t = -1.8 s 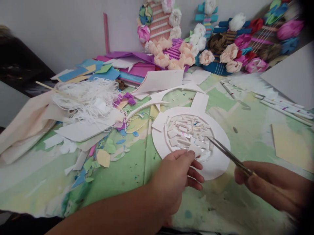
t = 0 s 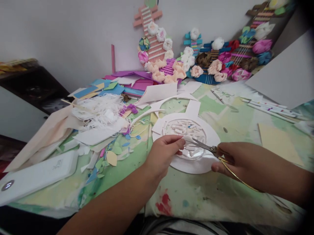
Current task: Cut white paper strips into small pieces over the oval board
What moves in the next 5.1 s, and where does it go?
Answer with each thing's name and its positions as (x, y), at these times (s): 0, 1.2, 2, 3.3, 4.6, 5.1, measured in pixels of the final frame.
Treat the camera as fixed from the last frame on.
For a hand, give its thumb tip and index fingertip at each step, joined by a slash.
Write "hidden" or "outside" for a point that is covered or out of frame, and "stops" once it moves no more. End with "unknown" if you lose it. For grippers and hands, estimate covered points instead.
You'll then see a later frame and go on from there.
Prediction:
gold-handled scissors: (217, 153) hidden (213, 158) (209, 155) (210, 153) (212, 158)
small white paper strip: (188, 140) (190, 147) (187, 146) (183, 140) (185, 138) (189, 144)
left hand: (186, 140)/(184, 138) (192, 147)/(191, 150) (186, 153)/(188, 145) (181, 143)/(185, 140) (186, 138)/(184, 138) (192, 145)/(189, 144)

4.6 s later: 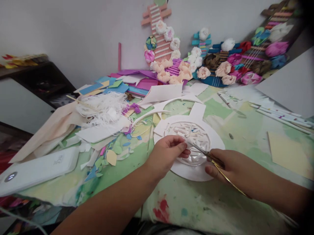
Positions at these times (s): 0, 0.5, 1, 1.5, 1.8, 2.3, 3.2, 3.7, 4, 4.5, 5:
gold-handled scissors: (213, 161) (215, 166) (213, 166) (210, 164) (209, 163) (212, 166) (225, 162) (217, 171) (213, 171) (211, 169) (217, 178)
small white paper strip: (188, 144) (192, 149) (194, 150) (192, 149) (191, 149) (187, 147) (188, 150) (196, 152) (194, 155) (193, 154) (193, 157)
left hand: (189, 144)/(186, 143) (195, 151)/(192, 150) (195, 152)/(194, 152) (194, 151)/(192, 152) (193, 151)/(191, 152) (189, 151)/(188, 151) (188, 152)/(186, 145) (200, 157)/(191, 150) (200, 160)/(192, 154) (199, 158)/(188, 155) (197, 158)/(190, 159)
right hand: (204, 167)/(214, 172) (204, 172)/(215, 175) (204, 171)/(215, 176) (202, 170)/(215, 177) (204, 169)/(216, 177) (204, 169)/(218, 179) (224, 161)/(223, 178) (208, 179)/(218, 181) (206, 179)/(215, 181) (204, 177)/(214, 182) (207, 180)/(222, 197)

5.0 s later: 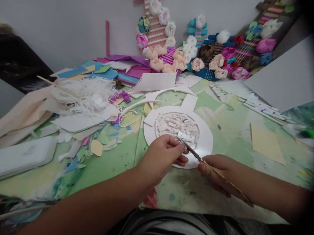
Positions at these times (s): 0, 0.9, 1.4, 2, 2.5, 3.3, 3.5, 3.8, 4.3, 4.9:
gold-handled scissors: (205, 164) (194, 147) (192, 146) (195, 148) (209, 130) (168, 86) (181, 83) (192, 115) (197, 144) (194, 146)
small white paper strip: (183, 144) (174, 135) (174, 137) (178, 139) (172, 133) (155, 114) (156, 115) (161, 117) (178, 132) (180, 135)
left hand: (187, 145)/(180, 147) (176, 135)/(172, 137) (175, 136)/(171, 137) (179, 139)/(175, 139) (172, 134)/(175, 128) (156, 116)/(155, 113) (157, 117)/(157, 113) (162, 118)/(162, 114) (180, 135)/(179, 129) (183, 137)/(181, 136)
right hand: (195, 166)/(208, 181) (186, 147)/(200, 163) (184, 150)/(201, 162) (185, 151)/(201, 161) (198, 129)/(211, 144) (168, 90)/(170, 88) (172, 95)/(178, 96) (184, 124)/(196, 126) (191, 156)/(201, 151) (189, 159)/(198, 154)

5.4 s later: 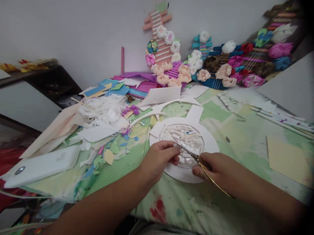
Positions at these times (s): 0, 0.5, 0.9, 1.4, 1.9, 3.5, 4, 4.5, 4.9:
gold-handled scissors: (200, 163) (211, 178) (206, 175) (202, 173) (205, 169) (202, 167) (212, 172) (222, 177) (210, 178)
small white paper strip: (179, 148) (187, 160) (182, 158) (181, 156) (179, 151) (179, 152) (178, 154) (173, 144) (175, 144)
left hand: (181, 149)/(181, 151) (187, 162)/(184, 164) (184, 160)/(180, 163) (183, 159)/(179, 161) (180, 154)/(176, 156) (180, 153)/(176, 157) (178, 160)/(176, 160) (173, 147)/(169, 147) (174, 143)/(175, 149)
right hand: (192, 169)/(205, 175) (201, 182)/(213, 193) (193, 179)/(212, 196) (190, 173)/(211, 193) (194, 169)/(212, 190) (193, 167)/(216, 190) unknown

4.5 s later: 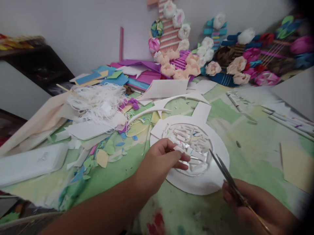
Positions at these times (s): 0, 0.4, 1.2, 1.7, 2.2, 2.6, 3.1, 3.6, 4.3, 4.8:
gold-handled scissors: (237, 194) (221, 192) (217, 188) (215, 189) (213, 193) (212, 193) (210, 193) (210, 192) (220, 206) (215, 190)
small white paper strip: (180, 151) (183, 152) (194, 165) (192, 163) (191, 165) (192, 164) (193, 169) (195, 166) (192, 168) (188, 163)
left hand: (181, 154)/(176, 154) (182, 150)/(183, 157) (194, 164)/(193, 166) (193, 162)/(190, 171) (193, 163)/(189, 170) (191, 162)/(188, 171) (192, 166)/(190, 174) (194, 168)/(196, 172) (194, 170)/(190, 181) (189, 164)/(188, 173)
right hand: (222, 206)/(225, 208) (210, 203)/(223, 211) (210, 197)/(224, 204) (205, 199)/(219, 207) (203, 202)/(211, 208) (202, 202)/(209, 206) (200, 201)/(204, 203) (199, 201)/(206, 205) (215, 207)/outside (211, 190)/(217, 218)

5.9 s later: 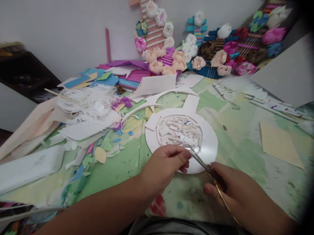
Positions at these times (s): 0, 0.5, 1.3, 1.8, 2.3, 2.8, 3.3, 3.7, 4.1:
gold-handled scissors: (213, 174) (209, 174) (206, 161) (210, 165) (213, 167) (209, 164) (235, 137) (220, 119) (223, 113)
small white paper strip: (190, 151) (191, 154) (183, 144) (184, 147) (184, 147) (182, 145) (178, 150) (170, 132) (170, 130)
left hand: (191, 152)/(190, 158) (190, 156)/(191, 161) (183, 144)/(183, 150) (185, 147)/(187, 152) (186, 148)/(185, 153) (183, 146)/(183, 152) (176, 151)/(179, 153) (170, 133)/(173, 131) (170, 134)/(173, 127)
right hand: (202, 185)/(207, 183) (199, 183)/(208, 186) (193, 165)/(205, 179) (197, 171)/(209, 178) (200, 175)/(211, 181) (198, 172)/(213, 184) (220, 140)/(231, 153) (215, 126)/(222, 127) (212, 122)/(215, 123)

